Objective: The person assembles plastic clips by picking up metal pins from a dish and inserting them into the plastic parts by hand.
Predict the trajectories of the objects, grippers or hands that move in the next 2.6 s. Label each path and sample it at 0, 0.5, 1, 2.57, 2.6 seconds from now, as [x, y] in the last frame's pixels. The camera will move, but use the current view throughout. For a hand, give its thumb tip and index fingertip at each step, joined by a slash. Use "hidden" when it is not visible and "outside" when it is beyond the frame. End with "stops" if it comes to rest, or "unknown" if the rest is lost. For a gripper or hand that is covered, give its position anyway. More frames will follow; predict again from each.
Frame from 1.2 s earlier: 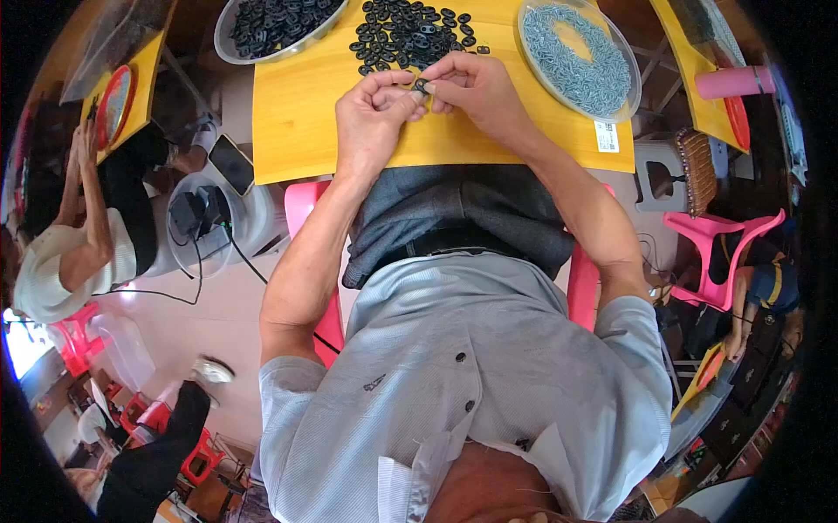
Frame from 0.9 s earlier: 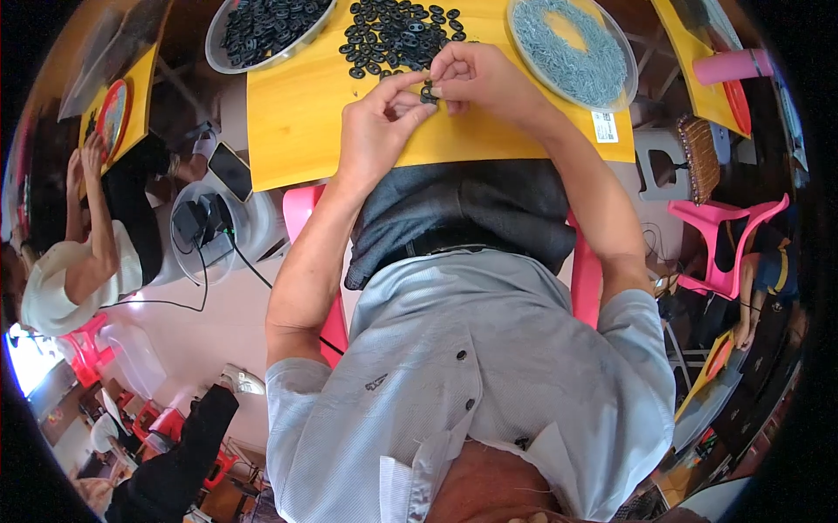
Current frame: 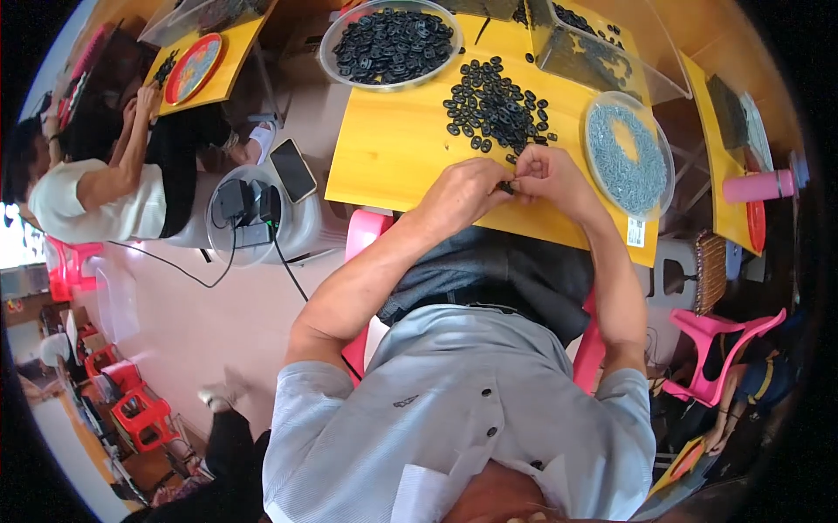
black plastic clip: [507, 187] [529, 176] hidden [544, 159] [544, 159]
black plastic clip: [512, 158] [512, 158] [512, 158] [495, 166] [495, 167]
left hand: [505, 197]/[504, 179] [515, 201]/[508, 182] [510, 190]/[500, 185] [489, 167]/[492, 158] [489, 168]/[491, 158]
right hand: [515, 183]/[519, 176] [532, 170]/[534, 166] [517, 138]/[517, 131] [629, 132]/[627, 124] [634, 135]/[633, 127]

